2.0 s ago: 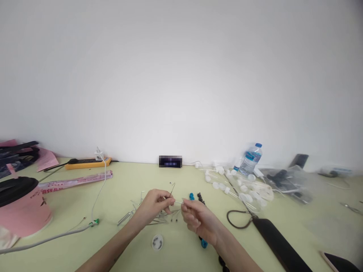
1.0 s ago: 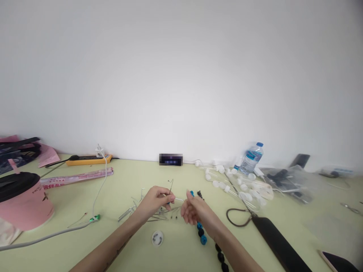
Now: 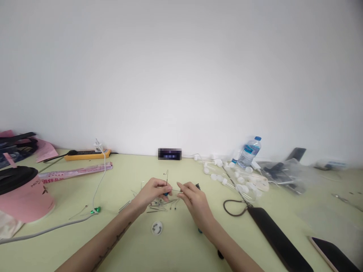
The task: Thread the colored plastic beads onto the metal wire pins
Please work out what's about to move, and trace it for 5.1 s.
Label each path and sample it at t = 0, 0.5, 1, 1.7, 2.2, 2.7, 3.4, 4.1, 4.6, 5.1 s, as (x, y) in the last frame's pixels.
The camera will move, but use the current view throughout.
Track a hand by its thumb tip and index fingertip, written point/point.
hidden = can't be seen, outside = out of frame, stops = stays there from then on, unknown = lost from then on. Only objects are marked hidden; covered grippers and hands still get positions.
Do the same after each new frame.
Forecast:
blue bead with wire pin: (166, 194) hidden hidden hidden (164, 199) (156, 209) (146, 222) (166, 226) (207, 257) (205, 245)
small silver metal tool: (176, 190) (178, 194) (178, 195) (177, 196) (178, 190) (171, 201) (171, 202) (195, 212) (217, 222) (209, 230)
left hand: (172, 187)/(172, 196) (175, 190)/(173, 198) (175, 190)/(174, 197) (173, 193)/(172, 199) (173, 191)/(170, 200) (172, 209)/(166, 218) (157, 221)/(155, 229) (173, 230)/(174, 232) (214, 261)/(209, 258) (202, 253)/(197, 247)
right hand: (180, 191)/(176, 192) (181, 187)/(178, 201) (181, 188)/(178, 206) (183, 187)/(181, 207) (185, 188)/(185, 200) (178, 194)/(173, 199) (177, 197)/(174, 203) (188, 253)/(184, 269) (226, 214)/(219, 220) (212, 221)/(208, 232)

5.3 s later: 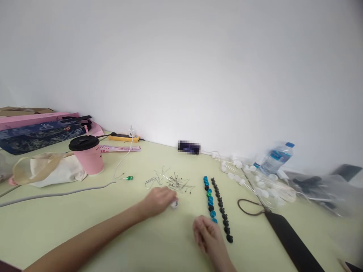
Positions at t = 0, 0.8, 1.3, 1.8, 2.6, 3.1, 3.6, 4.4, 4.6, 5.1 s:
green bead with wire pin: (130, 178) (172, 168) (187, 162) (187, 169) (187, 170) (187, 172) (186, 175) hidden hidden hidden
small silver metal tool: (216, 218) (181, 247) (197, 169) (194, 170) (193, 172) (193, 171) (191, 177) (190, 175) stops
left hand: (175, 199)/(173, 200) (171, 166)/(174, 166) (187, 161)/(188, 158) (193, 174)/(193, 172) (192, 175)/(186, 172) (190, 170)/(194, 171) (191, 169)/(191, 179) (188, 171)/(190, 175) (188, 171)/(189, 176) (187, 167)/(185, 175)
right hand: (198, 217)/(197, 233) (178, 233)/(177, 245) (203, 168)/(200, 170) (200, 170)/(196, 172) (199, 173)/(195, 175) (199, 175)/(194, 174) (197, 181)/(190, 175) (195, 171)/(194, 184) (196, 170)/(189, 182) (196, 171)/(188, 185)

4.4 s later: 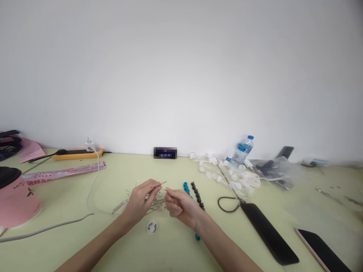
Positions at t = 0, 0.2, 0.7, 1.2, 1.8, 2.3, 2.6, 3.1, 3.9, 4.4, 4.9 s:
small silver metal tool: (164, 192) (162, 195) (162, 194) (163, 190) (162, 191) (162, 189) (163, 191) (161, 190) (162, 189) (166, 188) (178, 185)
left hand: (161, 188)/(164, 191) (161, 188)/(163, 192) (159, 182)/(158, 192) (161, 184)/(159, 196) (162, 184)/(160, 195) (160, 185)/(161, 192) (160, 183)/(158, 192) (160, 184)/(159, 192) (159, 185)/(158, 194) (161, 184)/(159, 193) (152, 217)/(153, 227)
right hand: (170, 184)/(169, 202) (171, 183)/(163, 200) (170, 184)/(164, 203) (167, 191)/(161, 187) (163, 193)/(161, 193) (167, 188)/(165, 201) (166, 192)/(161, 187) (163, 193)/(160, 197) (166, 187)/(160, 204) (168, 185)/(171, 196) (184, 183)/(191, 193)

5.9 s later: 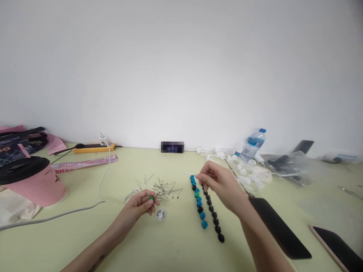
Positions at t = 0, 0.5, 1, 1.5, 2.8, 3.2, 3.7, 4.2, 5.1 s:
green bead with wire pin: (152, 199) (186, 233) hidden hidden (204, 230) stops
small silver metal tool: (193, 178) hidden hidden hidden hidden (189, 177) (179, 192) (177, 194) (178, 197)
left hand: (154, 198)/(157, 199) (189, 242)/(192, 237) (211, 246)/(211, 242) (205, 234)/(214, 228) (192, 184)/(192, 179) (157, 174)/(160, 173) (139, 181)/(142, 180) (142, 177)/(144, 180) (132, 203)/(128, 196)
right hand: (198, 174)/(203, 181) (219, 215)/(218, 224) (223, 226)/(220, 229) (221, 230)/(217, 234) (201, 185)/(201, 190) (191, 180)/(191, 185) (184, 190)/(188, 197) (184, 192)/(187, 198) (186, 195)/(187, 201)

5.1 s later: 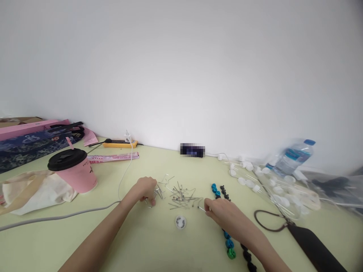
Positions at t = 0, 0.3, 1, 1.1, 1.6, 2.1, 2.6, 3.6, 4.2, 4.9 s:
small silver metal tool: (202, 209) (200, 210) (204, 209) (204, 207) (210, 207) (212, 208) (215, 210) (198, 211) (179, 210) hidden
bunch of bent silver metal rods: (155, 194) (157, 194) (164, 187) (166, 185) (169, 182) (164, 187) (165, 181) (160, 186) (160, 187) (160, 181)
left hand: (152, 205)/(149, 198) (156, 191)/(158, 189) (167, 199)/(172, 178) (169, 195)/(171, 174) (174, 180)/(178, 172) (170, 186)/(173, 179) (167, 176)/(170, 169) (179, 202)/(181, 191) (161, 193)/(162, 185) (162, 188)/(165, 178)
right hand: (211, 209)/(213, 217) (211, 211)/(212, 219) (214, 211)/(216, 219) (214, 210)/(216, 217) (224, 211)/(225, 218) (224, 211)/(227, 219) (226, 211)/(230, 220) (202, 215)/(205, 215) (185, 211)/(185, 212) (244, 191)/(243, 193)

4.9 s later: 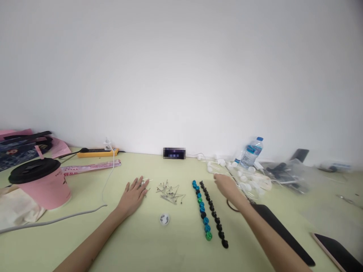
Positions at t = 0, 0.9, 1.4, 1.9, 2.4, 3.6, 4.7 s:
green bead with wire pin: (209, 236) (209, 236) (209, 236) (209, 236) (209, 236) hidden (186, 233)
white plastic cap: hidden (225, 168) (154, 181) (152, 181) (150, 181) hidden (150, 184)
bunch of bent silver metal rods: (144, 184) (140, 184) (137, 194) (136, 202) (139, 203) (131, 205) (131, 205)
left hand: (146, 190)/(149, 180) (145, 191)/(145, 182) (140, 198)/(145, 198) (132, 188)/(137, 188) (137, 192)/(141, 191) (161, 188)/(161, 193) (163, 219)/(166, 215)
right hand: (217, 181)/(216, 183) (224, 175)/(224, 168) (156, 174)/(155, 176) (145, 179)/(140, 179) (152, 174)/(145, 176) (161, 197)/(156, 203) (189, 235)/(188, 240)

